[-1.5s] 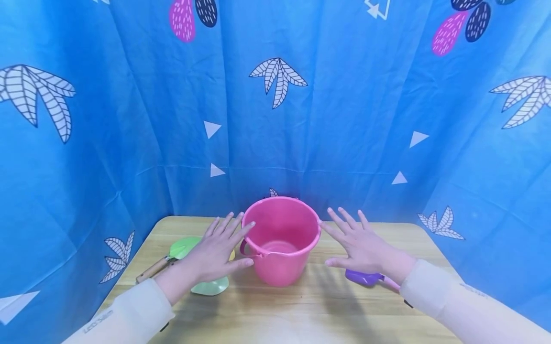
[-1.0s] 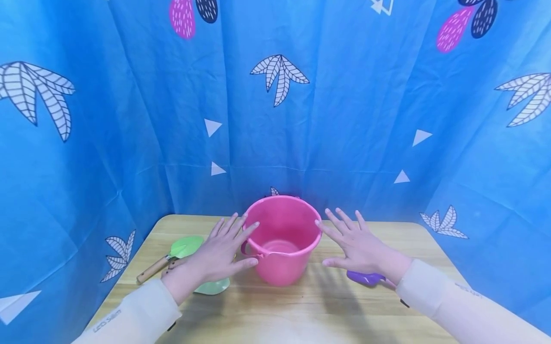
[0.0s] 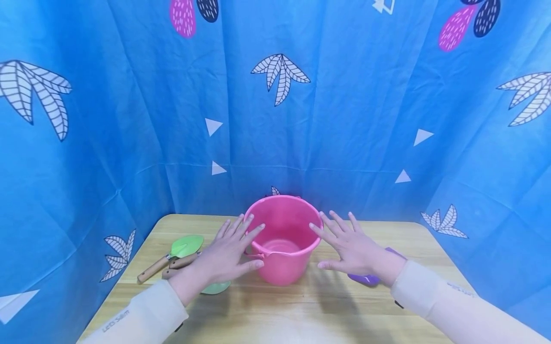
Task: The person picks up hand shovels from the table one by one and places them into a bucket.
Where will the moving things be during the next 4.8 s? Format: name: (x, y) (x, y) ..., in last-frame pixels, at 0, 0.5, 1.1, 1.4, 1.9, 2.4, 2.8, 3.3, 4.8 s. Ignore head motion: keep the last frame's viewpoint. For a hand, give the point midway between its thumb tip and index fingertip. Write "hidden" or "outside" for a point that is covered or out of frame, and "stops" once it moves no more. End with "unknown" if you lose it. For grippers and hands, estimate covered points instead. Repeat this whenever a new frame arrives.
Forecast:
pink plastic bucket: (283, 239) (283, 239) (283, 239) (283, 239) (283, 239) (283, 239) (284, 239) (286, 239) (296, 250)
left hand: (260, 243) (263, 244) (264, 246) (265, 246) (267, 250) (265, 254) (264, 252) (267, 252) (275, 264)

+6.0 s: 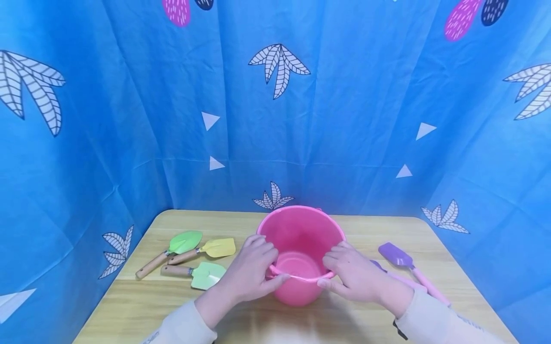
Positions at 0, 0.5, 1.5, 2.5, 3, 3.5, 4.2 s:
left hand: (278, 273) (278, 275) (276, 271) (237, 239) (209, 242) (187, 241) (164, 250)

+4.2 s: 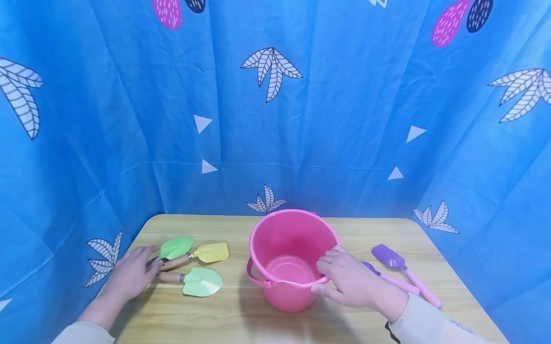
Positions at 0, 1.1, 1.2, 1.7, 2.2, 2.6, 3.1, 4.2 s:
bright green pointed shovel with wooden handle: (160, 257) (162, 257) (162, 257) (163, 251) (169, 245) (177, 238) (185, 231) (193, 227)
left hand: (154, 256) (142, 269) (142, 269) (142, 261) (149, 251) (157, 245) (167, 228) (181, 213)

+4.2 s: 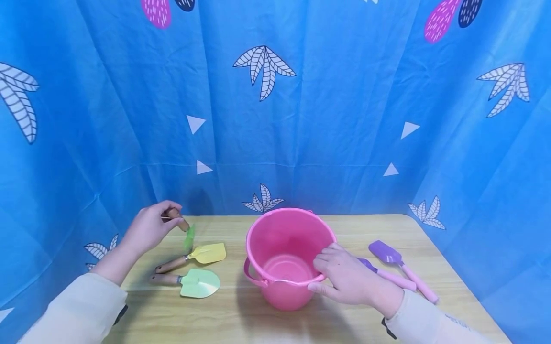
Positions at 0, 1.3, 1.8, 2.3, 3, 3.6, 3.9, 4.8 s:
bright green pointed shovel with wooden handle: (187, 229) (212, 226) (214, 222) (216, 214) (225, 205) (233, 202) (239, 208) (257, 236)
left hand: (176, 215) (202, 208) (204, 203) (205, 194) (212, 181) (218, 175) (223, 184) (244, 213)

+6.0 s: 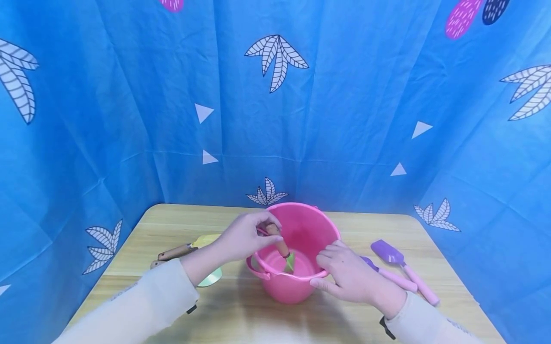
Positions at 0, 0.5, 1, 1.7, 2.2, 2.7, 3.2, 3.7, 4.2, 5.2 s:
bright green pointed shovel with wooden handle: (287, 256) (293, 264) (298, 266) (299, 269) (294, 264) (288, 263) (286, 261) (282, 264) (282, 262) (285, 258)
left hand: (278, 237) (285, 246) (291, 250) (294, 253) (287, 248) (283, 253) (282, 257) (275, 257) (275, 258) (280, 252)

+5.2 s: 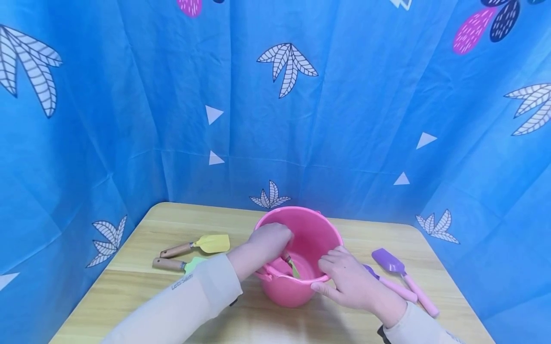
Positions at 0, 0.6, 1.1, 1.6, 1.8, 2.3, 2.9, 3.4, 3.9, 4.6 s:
left hand: (284, 254) (292, 247) (277, 232) (265, 229) (257, 225) (239, 220) (210, 224) (191, 226) (175, 232) (173, 247)

